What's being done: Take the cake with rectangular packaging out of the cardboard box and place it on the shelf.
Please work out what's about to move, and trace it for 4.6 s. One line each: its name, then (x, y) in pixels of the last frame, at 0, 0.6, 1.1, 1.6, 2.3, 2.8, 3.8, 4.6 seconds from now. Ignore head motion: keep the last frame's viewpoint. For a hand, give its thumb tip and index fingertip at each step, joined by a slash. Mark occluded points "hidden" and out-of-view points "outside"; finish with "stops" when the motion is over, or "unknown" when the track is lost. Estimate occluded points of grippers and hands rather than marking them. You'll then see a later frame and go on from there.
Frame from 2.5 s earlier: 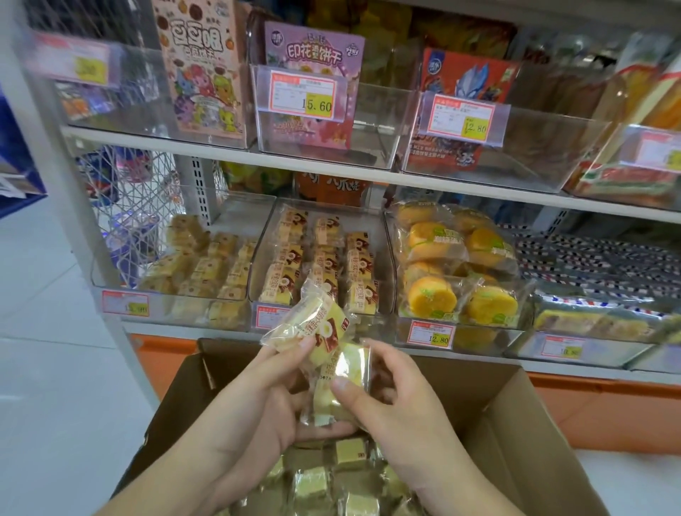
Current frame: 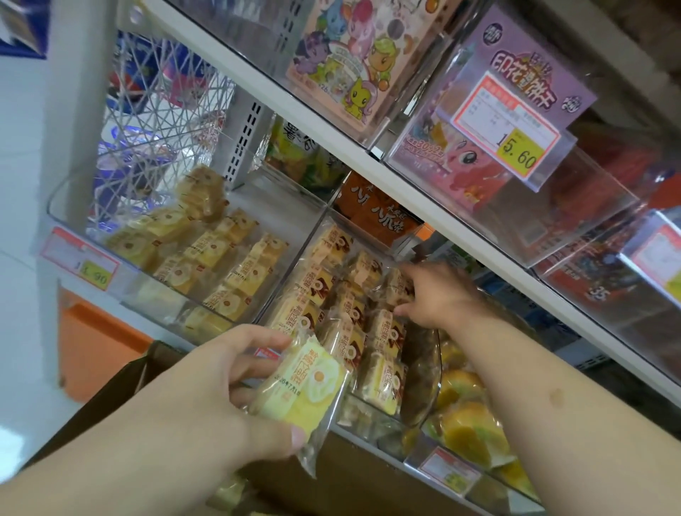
wrapped cake with yellow label: (303, 388) (252, 314) (236, 211) (235, 211) (239, 205) stops
wrapped cake with yellow label: outside outside outside outside outside outside outside (337, 512)
left hand: (314, 459)/(307, 341) (248, 349)/(238, 269) unknown
right hand: (393, 308)/(401, 266) (212, 364)/(243, 282) (221, 220)/(233, 193) (221, 214)/(231, 186) outside outside outside outside/(415, 507)

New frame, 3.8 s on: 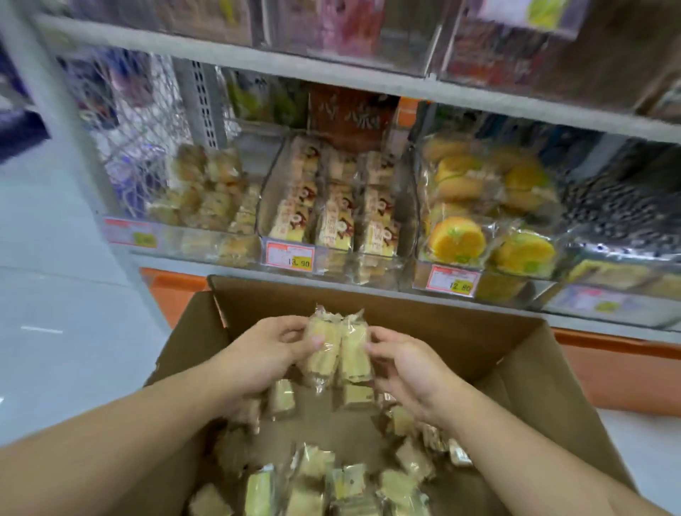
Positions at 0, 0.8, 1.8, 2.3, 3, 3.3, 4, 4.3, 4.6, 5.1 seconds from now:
wrapped cake with yellow label: (322, 347) (315, 282) (242, 252) (230, 268) (150, 214) (98, 202) (94, 217) (97, 219) (93, 219) (101, 220)
wrapped cake with yellow label: (354, 349) (374, 287) (326, 284) (289, 285) (186, 222) (161, 192) (183, 194) (183, 193) (165, 179) (167, 185)
left hand: (324, 340)/(332, 334) (322, 307)/(320, 274) (224, 242)/(240, 245) (258, 278)/(255, 259) (193, 248)/(175, 211) (131, 217)/(107, 199) (119, 222)/(90, 211) (120, 222)/(92, 211) (113, 222)/(84, 210) (113, 219)/(81, 207)
right hand: (362, 350)/(342, 338) (386, 300)/(376, 273) (326, 339)/(345, 249) (287, 344)/(302, 259) (177, 275)/(179, 184) (159, 226)/(155, 165) (191, 215)/(167, 178) (171, 213)/(169, 173) (186, 190)/(132, 151) (142, 200)/(163, 170)

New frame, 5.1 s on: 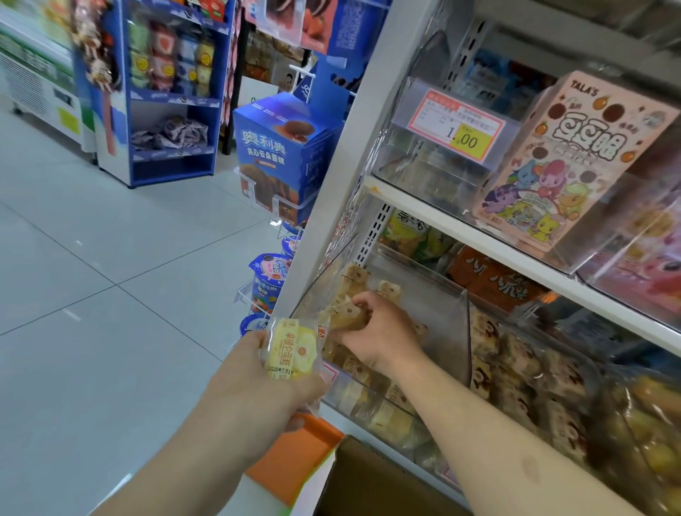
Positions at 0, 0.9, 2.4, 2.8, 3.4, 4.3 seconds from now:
wrapped cake with yellow label: (293, 350) (347, 358) (374, 331) stops
left hand: (331, 379)/(288, 335) (364, 373)/(339, 343) outside outside outside outside
right hand: (324, 329)/(348, 299) (351, 402)/(360, 314) outside outside outside outside

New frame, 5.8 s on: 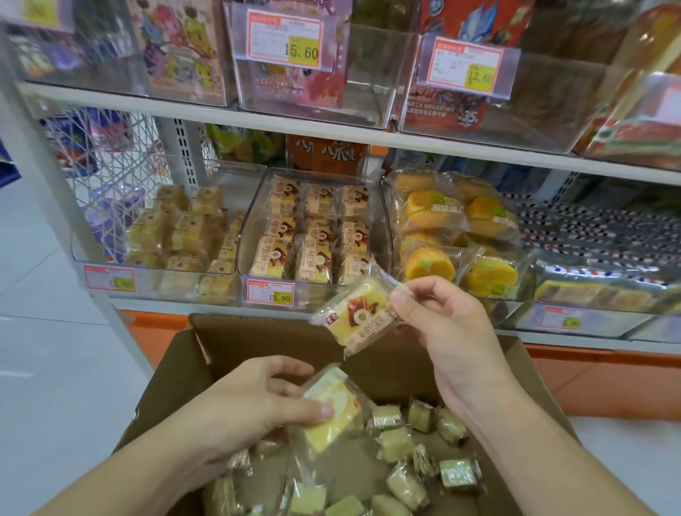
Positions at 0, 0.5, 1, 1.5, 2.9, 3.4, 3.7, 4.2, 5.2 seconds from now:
wrapped cake with brown coconut print: (360, 311) (334, 320) (334, 353) (327, 372) (276, 218) stops
wrapped cake with yellow label: (332, 410) (279, 334) (267, 321) (257, 326) (195, 266) (165, 242) (198, 198) (233, 206) (239, 209)
left hand: (331, 425)/(314, 384) (310, 329)/(297, 316) (310, 366)/(295, 317) (286, 332)/(273, 309) (198, 284)/(187, 256) (168, 245)/(167, 240) (132, 227)/(148, 210) (143, 255)/(149, 259) (152, 269)/(173, 247)
right hand: (396, 296)/(396, 298) (367, 317)/(362, 333) (373, 372)/(312, 287) (327, 406)/(312, 335) (243, 239)/(202, 190) (158, 278)/(159, 218) (195, 216)/(198, 164) (229, 216)/(230, 189) (205, 239)/(210, 203)

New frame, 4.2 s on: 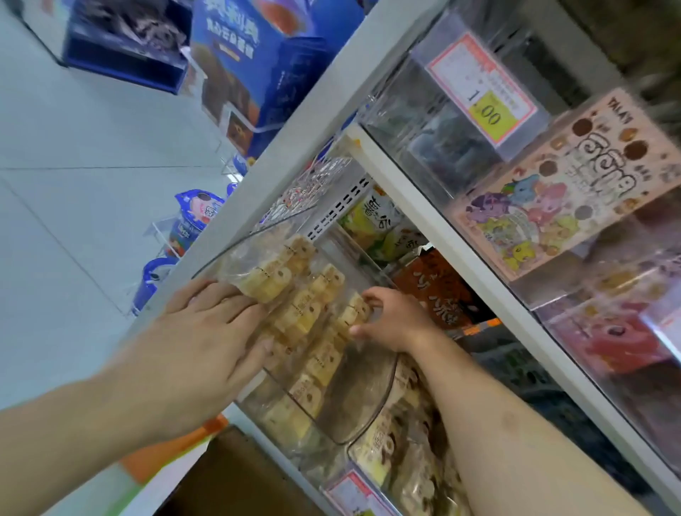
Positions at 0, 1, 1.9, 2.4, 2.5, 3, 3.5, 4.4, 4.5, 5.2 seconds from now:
wrapped cake with brown coconut print: hidden hidden outside outside outside outside outside outside outside (492, 474)
left hand: (264, 337)/(251, 325) (304, 426)/(307, 362) outside outside outside outside outside outside outside outside/(408, 510)
right hand: (346, 325)/(360, 292) (384, 424)/(401, 362) outside outside outside outside outside outside outside (474, 508)/(526, 452)

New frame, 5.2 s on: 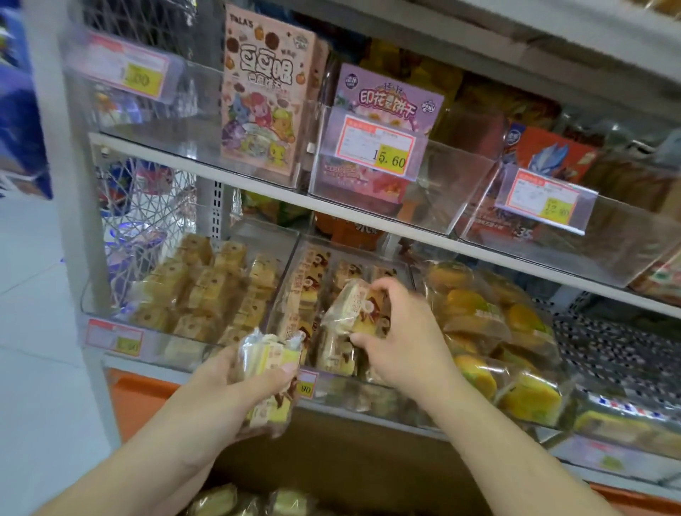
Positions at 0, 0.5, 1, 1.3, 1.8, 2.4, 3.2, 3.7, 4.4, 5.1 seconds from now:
wrapped cake with brown coconut print: (267, 381) (260, 367) (274, 365) (325, 396) (383, 438) (406, 357) (401, 317) stops
wrapped cake with brown coconut print: (358, 310) (348, 295) stops
left hand: (297, 371)/(282, 357) (283, 352)/(273, 342) (291, 349)/(284, 339) (344, 379)/(330, 357) (403, 515)/(371, 365) (410, 396)/(408, 308) (413, 332)/(409, 287) (401, 476)/(399, 424) outside outside
right hand: (349, 336)/(368, 283) (347, 314)/(344, 275) (342, 324)/(356, 267) (327, 491)/(368, 348) (415, 486)/(408, 442) (451, 408)/(452, 346) (468, 395)/(476, 335) (488, 470)/(474, 426) outside outside

